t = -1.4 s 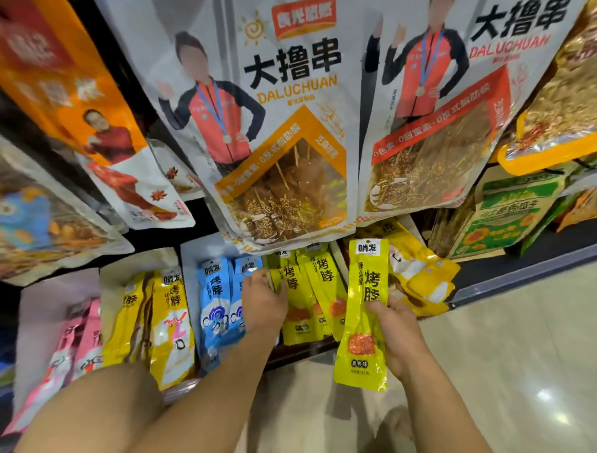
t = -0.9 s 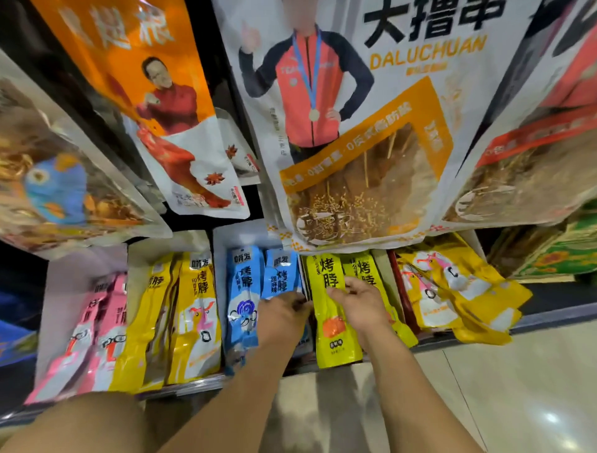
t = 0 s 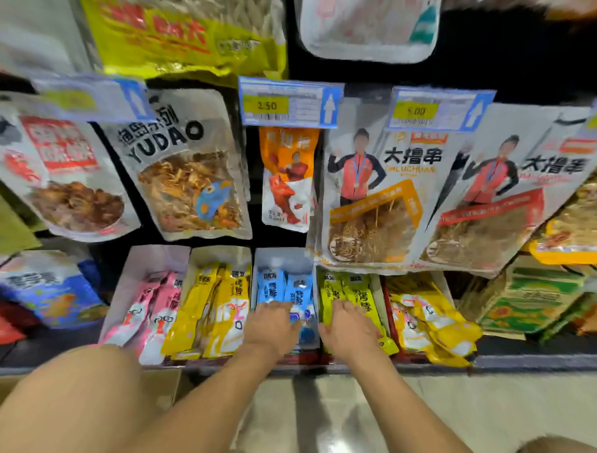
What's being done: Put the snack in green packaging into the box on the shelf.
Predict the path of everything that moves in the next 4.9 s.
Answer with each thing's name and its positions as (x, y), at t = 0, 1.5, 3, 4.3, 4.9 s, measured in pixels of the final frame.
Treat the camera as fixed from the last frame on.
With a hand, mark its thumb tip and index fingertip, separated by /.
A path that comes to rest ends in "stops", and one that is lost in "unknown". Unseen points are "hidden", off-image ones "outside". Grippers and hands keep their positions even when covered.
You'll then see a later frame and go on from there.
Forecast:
green snack packet: hidden outside (43, 414) (54, 434) (46, 382)
left hand: (299, 316)/(290, 301) outside (57, 440)/(53, 439) outside outside
right hand: (321, 319)/(335, 303) (43, 452)/(56, 417) (70, 430)/(85, 391) outside/(67, 416) (32, 385)/(46, 372)

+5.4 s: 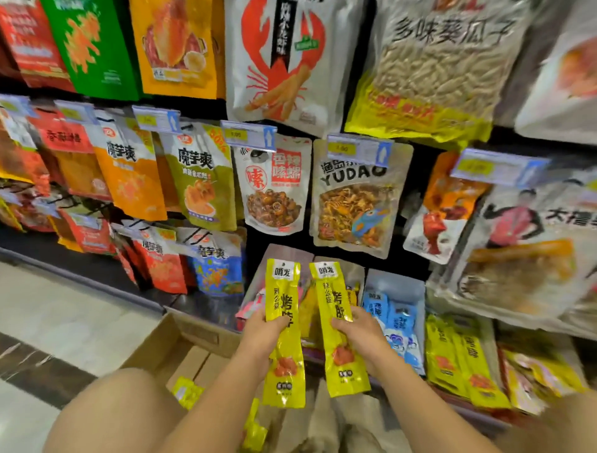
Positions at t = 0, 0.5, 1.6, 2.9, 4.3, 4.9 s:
green snack packet: (283, 333) (371, 345) (482, 361) stops
green snack packet: (338, 327) (429, 369) (558, 409) (448, 352) (457, 350) (457, 350)
left hand: (288, 320)/(291, 313) (378, 331)/(372, 325) (479, 347)/(458, 335) (425, 335)/(421, 330) (352, 345)/(349, 325) (236, 366)/(230, 352)
right hand: (326, 318)/(334, 310) (419, 357)/(423, 352) (549, 396)/(546, 393) (448, 333)/(457, 332) (386, 361)/(394, 339) (274, 358)/(279, 330)

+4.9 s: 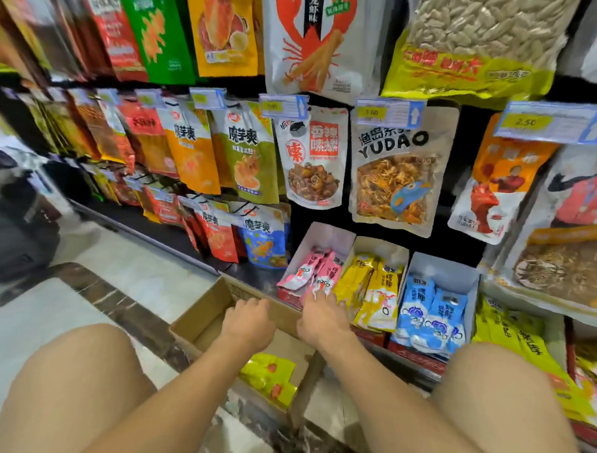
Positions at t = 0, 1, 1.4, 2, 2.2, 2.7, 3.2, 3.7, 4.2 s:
green snack packet: (275, 372) (275, 372) (275, 372) (270, 361) (273, 339) (312, 341) (310, 346) (283, 319) (324, 308)
green snack packet: (264, 382) (264, 382) (264, 382) (264, 382) (269, 378) (267, 382) (260, 384) (234, 323) (262, 284)
left hand: (268, 321)/(265, 309) (240, 374)/(241, 368) (241, 353)/(243, 355) (250, 354)/(247, 350) (260, 358)/(252, 354) (283, 350)/(245, 350) (269, 350)/(250, 358) (246, 308)/(246, 303) (274, 277)/(275, 268)
right hand: (304, 319)/(311, 296) (265, 370)/(255, 351) (262, 365)/(258, 352) (263, 340)/(267, 328) (261, 322)/(266, 311) (294, 308)/(301, 296) (298, 311)/(303, 299) (278, 296)/(277, 292) (305, 276)/(324, 275)

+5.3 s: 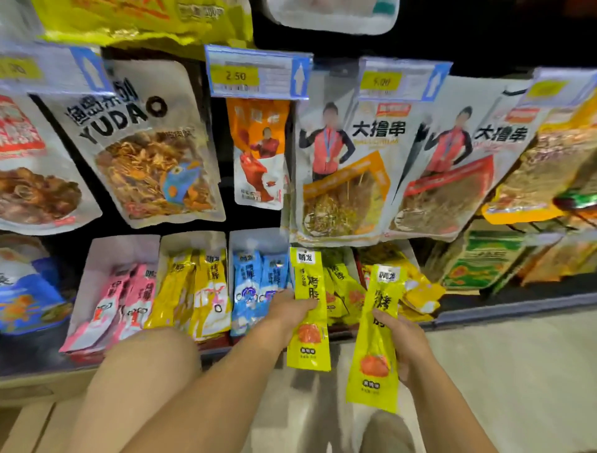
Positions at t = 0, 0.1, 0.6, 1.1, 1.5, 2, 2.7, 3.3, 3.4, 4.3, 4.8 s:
green snack packet: (378, 336) (387, 331) (400, 315) (389, 313) (327, 292) (313, 285) (319, 284) (314, 283) stops
green snack packet: (309, 308) (320, 305) (346, 288) (349, 284) (358, 287) (358, 287) (345, 286) stops
left hand: (319, 304)/(314, 298) (330, 302)/(327, 297) (351, 272)/(330, 265) (337, 267)/(327, 258) (294, 284)/(288, 277) (313, 294)/(304, 285) (332, 307)/(313, 285) (307, 301)/(290, 285) (289, 305)/(274, 290) (246, 314)/(245, 295) (220, 310)/(209, 291)
right hand: (372, 311)/(371, 307) (384, 310)/(381, 305) (398, 292)/(395, 290) (385, 293)/(384, 289) (322, 276)/(326, 268) (316, 268)/(327, 257) (352, 306)/(356, 293) (340, 294)/(350, 278) (324, 294)/(331, 278) (284, 312)/(275, 292) (241, 316)/(238, 297)

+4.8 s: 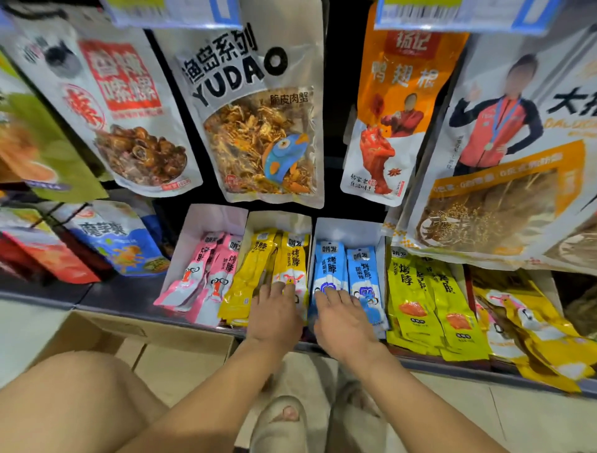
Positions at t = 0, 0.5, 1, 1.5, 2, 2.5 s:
left hand: (300, 304)/(292, 281) (258, 303)/(238, 290) (225, 295)/(231, 281) (233, 298)/(231, 286) (230, 294)/(218, 286) (179, 314)/(184, 299)
right hand: (321, 316)/(320, 293) (278, 317)/(279, 289) (270, 305)/(279, 285) (272, 306)/(280, 284) (275, 306)/(280, 282) (201, 313)/(203, 282)

